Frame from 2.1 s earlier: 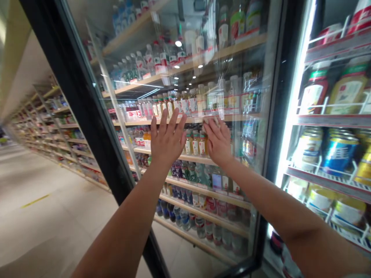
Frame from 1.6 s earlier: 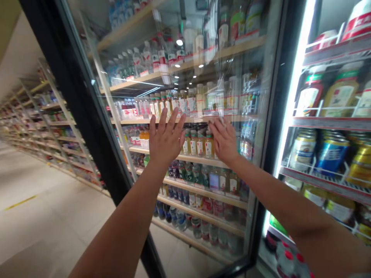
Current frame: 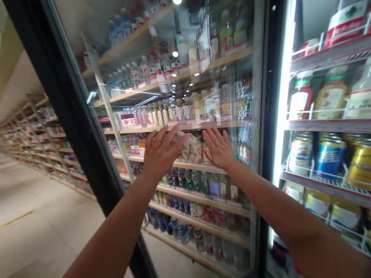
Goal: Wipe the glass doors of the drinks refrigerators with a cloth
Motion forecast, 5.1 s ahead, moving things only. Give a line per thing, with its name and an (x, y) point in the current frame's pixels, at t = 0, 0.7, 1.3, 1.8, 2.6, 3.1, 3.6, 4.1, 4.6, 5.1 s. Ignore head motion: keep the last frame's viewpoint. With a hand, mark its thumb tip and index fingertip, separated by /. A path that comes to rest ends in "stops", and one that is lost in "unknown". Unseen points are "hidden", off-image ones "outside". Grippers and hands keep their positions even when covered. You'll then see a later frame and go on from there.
crumpled pale patterned cloth: (189, 147) (167, 138) (190, 149) (179, 149) (165, 182) (174, 160) (168, 133) (160, 123) (179, 147) (192, 166)
left hand: (180, 147)/(187, 137) (179, 154)/(175, 134) (194, 161)/(203, 147) (187, 163)/(193, 147) (174, 190)/(176, 177) (183, 171)/(185, 156) (180, 148)/(182, 131) (176, 141)/(176, 125) (185, 160)/(191, 146) (193, 176)/(202, 165)
right hand: (204, 149)/(204, 131) (204, 149)/(203, 132) (203, 149)/(203, 132) (204, 149)/(203, 132) (205, 150)/(205, 133) (202, 159)/(196, 145) (202, 159)/(194, 148) unknown

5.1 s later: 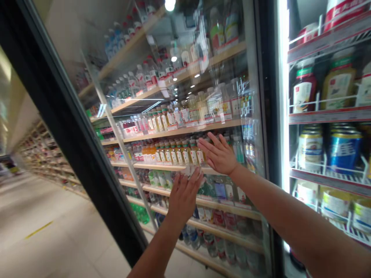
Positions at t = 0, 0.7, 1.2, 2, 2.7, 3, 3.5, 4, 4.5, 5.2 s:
crumpled pale patterned cloth: (191, 172) (164, 145) (182, 156) (189, 137) (185, 127) (199, 114) (191, 129) (206, 115) (195, 120) (200, 127)
left hand: (194, 183)/(202, 171) (180, 158)/(178, 141) (185, 167)/(190, 151) (188, 149)/(199, 134) (190, 149)/(181, 129) (176, 141)/(171, 125) (168, 137)/(162, 119) stops
right hand: (206, 157)/(197, 145) (200, 170)/(191, 158) (200, 169)/(191, 157) (207, 155)/(200, 143) (196, 134)/(190, 130) (203, 133)/(191, 128) (194, 144)/(179, 134) (200, 134)/(195, 115) (192, 142)/(182, 128) (202, 148)/(191, 137)

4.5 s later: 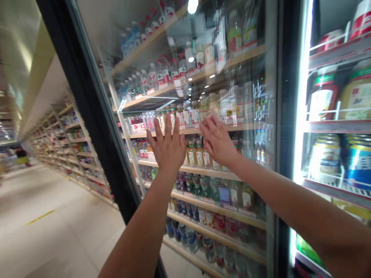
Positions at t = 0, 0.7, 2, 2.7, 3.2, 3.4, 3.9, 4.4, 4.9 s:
crumpled pale patterned cloth: (211, 120) (216, 127) (203, 125) (204, 126) (218, 113) (226, 113) (214, 141) (233, 138) (242, 117)
left hand: (183, 135)/(178, 117) (183, 136)/(178, 117) (183, 136)/(179, 117) (194, 139)/(182, 118) (195, 139)/(182, 118) unknown
right hand: (206, 142)/(198, 127) (215, 149)/(206, 137) (202, 145)/(192, 131) (207, 140)/(195, 126) (218, 131)/(209, 116) (223, 131)/(216, 114) (219, 153)/(206, 144) (232, 153)/(223, 141) (235, 136)/(232, 119)

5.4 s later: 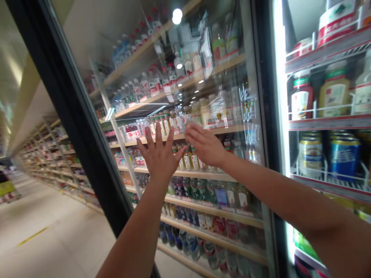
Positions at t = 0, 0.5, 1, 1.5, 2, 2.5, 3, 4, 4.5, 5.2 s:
crumpled pale patterned cloth: (192, 126) (187, 114) (215, 110) (212, 126) (193, 164) (193, 164) (212, 140) (202, 135) (211, 146) (216, 135)
left hand: (186, 147)/(173, 127) (185, 147)/(177, 129) (185, 147)/(176, 129) (180, 145)/(176, 129) stops
right hand: (198, 143)/(185, 132) (194, 128)/(178, 118) (214, 129)/(205, 114) (211, 146)/(202, 131) (201, 174)/(186, 168) (200, 176)/(185, 171) (214, 157)/(203, 146) (204, 153)/(195, 141) (215, 158)/(205, 150) (216, 152)/(208, 140)

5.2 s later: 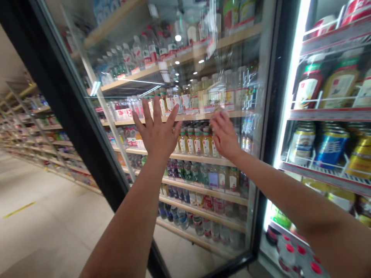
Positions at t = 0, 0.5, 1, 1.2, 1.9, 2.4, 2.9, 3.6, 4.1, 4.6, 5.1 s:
crumpled pale patterned cloth: (219, 116) (208, 108) (201, 113) (198, 131) (209, 137) (224, 141) (221, 132) (190, 67) (184, 83) (183, 131) (212, 146)
left hand: (181, 124)/(178, 105) (183, 123)/(178, 105) (181, 125)/(179, 105) (179, 124)/(178, 106) (179, 125)/(178, 106) (178, 124)/(178, 105) (178, 123)/(177, 106) (181, 149)/(192, 137) (182, 161)/(187, 153) (181, 164)/(184, 150) (183, 159)/(183, 143)
right hand: (217, 135)/(212, 120) (206, 129)/(198, 112) (200, 137)/(189, 122) (202, 148)/(189, 142) (213, 149)/(203, 141) (224, 154)/(217, 145) (220, 148)/(214, 136) (186, 96)/(171, 73) (183, 112)/(170, 92) (193, 144)/(175, 138) (211, 161)/(200, 155)

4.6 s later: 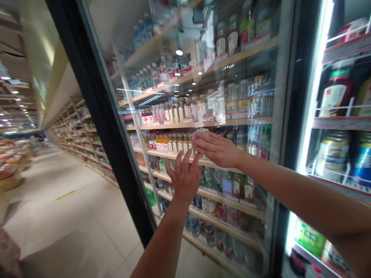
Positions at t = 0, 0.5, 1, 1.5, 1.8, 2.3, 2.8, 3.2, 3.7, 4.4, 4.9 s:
crumpled pale patterned cloth: (200, 136) (226, 151) (230, 161) (243, 159) (241, 161) (238, 144) (227, 142) (237, 104) (197, 105) (231, 88) (213, 105)
left hand: (197, 165)/(200, 153) (198, 161)/(199, 147) (197, 160)/(198, 146) (197, 159)/(198, 146) (197, 159)/(198, 145) (196, 158)/(197, 145) (189, 123)/(186, 105) (189, 116)/(184, 94) (188, 115)/(186, 93) (186, 115)/(185, 93) (190, 116)/(184, 93)
right hand: (208, 147)/(193, 142) (225, 165)/(215, 158) (226, 176)/(219, 166) (234, 173)/(233, 161) (234, 173)/(232, 162) (232, 160)/(231, 147) (225, 162)/(219, 150) (229, 122)/(228, 105) (200, 122)/(190, 106) (223, 111)/(221, 92) (211, 126)/(204, 109)

